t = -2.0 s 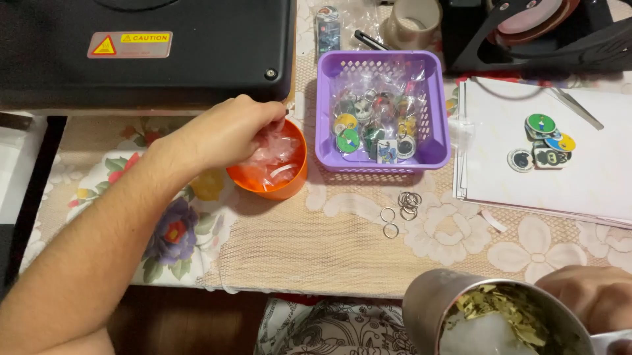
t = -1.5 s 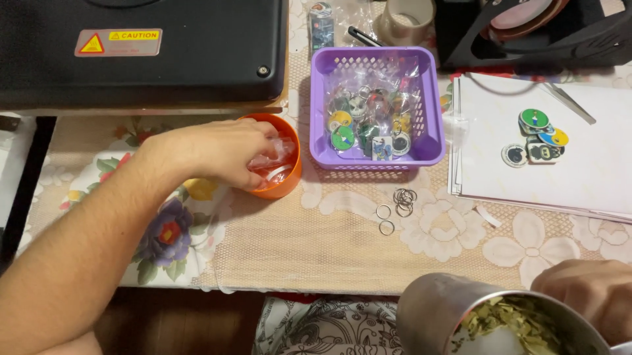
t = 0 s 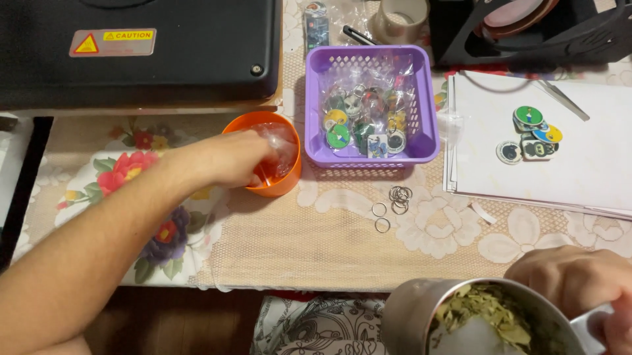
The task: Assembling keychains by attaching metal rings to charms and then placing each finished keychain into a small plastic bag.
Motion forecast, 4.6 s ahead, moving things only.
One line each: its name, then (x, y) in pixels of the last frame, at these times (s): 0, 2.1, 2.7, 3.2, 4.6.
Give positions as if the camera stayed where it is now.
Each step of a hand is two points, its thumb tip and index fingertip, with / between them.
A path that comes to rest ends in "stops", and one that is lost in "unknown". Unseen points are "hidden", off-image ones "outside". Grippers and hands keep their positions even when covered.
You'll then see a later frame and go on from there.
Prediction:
orange plastic cup: (265, 158) (267, 151) (255, 148) (254, 167) (244, 109)
bunch of clear bags with printed cutouts: (275, 151) (272, 145) (255, 154) (251, 131) (321, 99)
left hand: (256, 184)/(269, 177) (256, 146)/(258, 117) (233, 181)/(249, 143) (221, 123)/(230, 124) (292, 148)/(296, 141)
right hand: (599, 318)/(577, 328) (593, 182)/(584, 169) (293, 197)/(282, 188) (296, 211)/(288, 202) (435, 79)/(449, 71)

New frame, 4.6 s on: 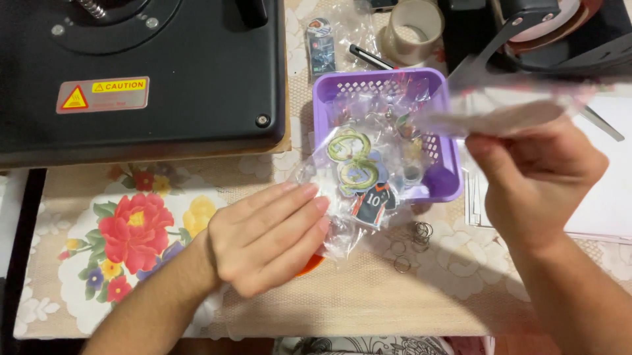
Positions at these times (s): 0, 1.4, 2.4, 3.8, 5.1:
orange plastic cup: (310, 262) (310, 262) (310, 262) (281, 235) (197, 200)
bunch of clear bags with printed cutouts: (351, 177) (346, 231) (321, 240) (290, 230) (200, 202)
bagged number 10 jersey charm: (373, 202) (373, 216) (440, 165) hidden hidden
left hand: (321, 240)/(324, 226) (327, 282)/(317, 262) (301, 273)/(295, 250) (293, 282)/(281, 270) (172, 242)/(177, 243)
right hand: (475, 140)/(492, 131) (348, 192)/(338, 164) (519, 75)/(541, 50) (303, 272)/(304, 242) (419, 244)/(415, 234)

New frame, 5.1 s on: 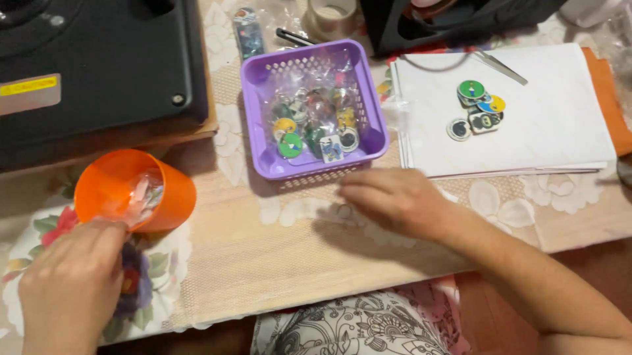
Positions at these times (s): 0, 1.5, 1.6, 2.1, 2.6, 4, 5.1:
round green charm: (471, 90) (471, 90) (471, 90) (473, 80) (440, 81) (353, 216) (351, 213)
metal key ring: hidden hidden hidden (345, 198) hidden (359, 191) (364, 185)
left hand: (112, 238)/(117, 238) (354, 196)/(359, 189) (350, 195)/(357, 186) (345, 194)/(343, 186) (345, 191)/(348, 179) (357, 212)/(358, 188) (357, 215)/(348, 167)
right hand: (350, 200)/(344, 191) (488, 77)/(497, 74) (477, 81)/(489, 79) (467, 91)/(485, 73) (442, 81)/(453, 74) (352, 184)/(343, 177) (365, 176)/(360, 181)

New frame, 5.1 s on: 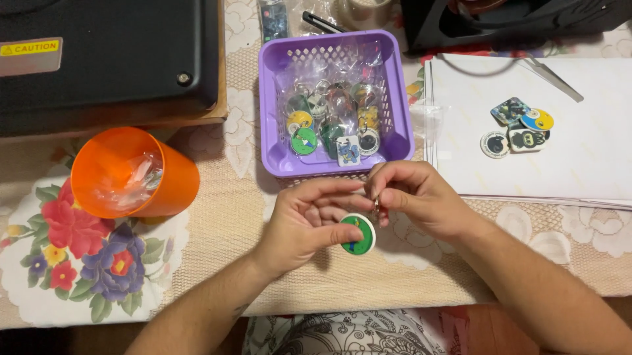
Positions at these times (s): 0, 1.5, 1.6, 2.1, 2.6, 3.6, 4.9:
round green charm: (357, 234) (344, 201) (344, 202) (345, 204) (344, 210) (340, 209) (435, 181)
metal key ring: (376, 204) (361, 195) (361, 196) (362, 198) (362, 207) (356, 204) (430, 158)
left hand: (364, 236)/(361, 180) (347, 205)/(357, 199) (347, 207)/(359, 200) (350, 210)/(359, 201) (350, 219)/(355, 208) (350, 211)/(348, 205) (370, 235)/(371, 222)
right hand: (378, 193)/(373, 196) (360, 196)/(358, 192) (362, 196)/(360, 194) (366, 197)/(365, 196) (368, 207)/(365, 206) (357, 201)/(362, 195) (428, 153)/(416, 158)

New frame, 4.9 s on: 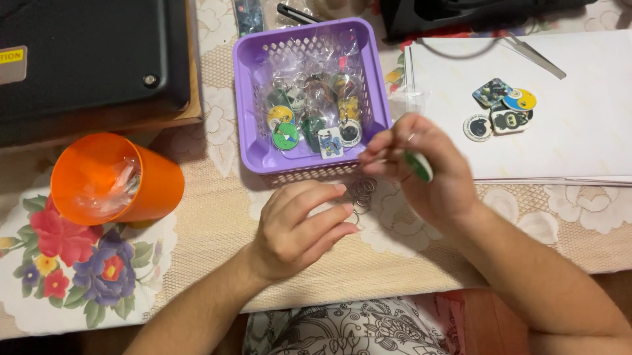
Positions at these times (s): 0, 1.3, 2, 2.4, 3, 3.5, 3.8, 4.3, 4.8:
round green charm: (418, 165) hidden (385, 187) (384, 176) (387, 167) (377, 151) (376, 172) (338, 194) (328, 208)
metal key ring: (411, 141) hidden (373, 183) (372, 173) (379, 163) (386, 155) (397, 175) (359, 203) (334, 197)
small clear plastic bag: (407, 105) (400, 99) (329, 204) (334, 200) (347, 192) (334, 205) (331, 198) (331, 206) (322, 221)
left hand: (354, 222)/(354, 209) (345, 215)/(350, 210) (334, 201)/(316, 184) (331, 189)/(338, 175) (317, 179)/(330, 168) (328, 183)/(334, 178) (331, 192)/(332, 182) (335, 196)/(339, 181) (331, 185)/(342, 170)
right hand: (408, 137)/(398, 142) (403, 108)/(411, 103) (339, 193)/(347, 186) (341, 187)/(343, 169) (369, 139)/(360, 140) (368, 155)/(369, 128) (375, 178)/(379, 158) (348, 195)/(347, 192) (339, 192)/(331, 191)

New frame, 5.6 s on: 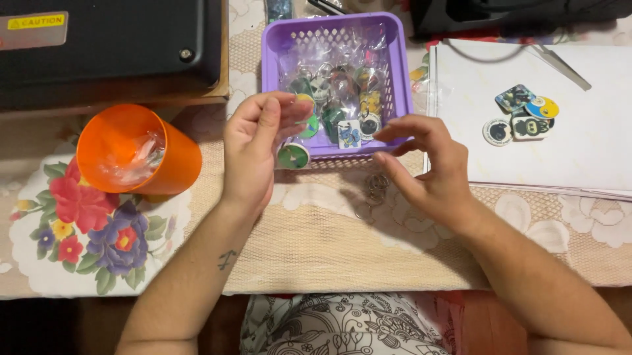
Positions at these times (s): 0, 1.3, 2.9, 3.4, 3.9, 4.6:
round green charm: (292, 156) (323, 133) stops
small clear plastic bag: (293, 143) (324, 124) stops
dark square picture charm: (515, 99) (515, 99) (425, 87) (385, 107) (355, 139) (350, 143)
left hand: (271, 99)/(293, 96) (411, 147)/(426, 144) (428, 102)/(451, 70) (399, 113)/(416, 103) (352, 158)/(369, 148) (351, 160)/(364, 159)

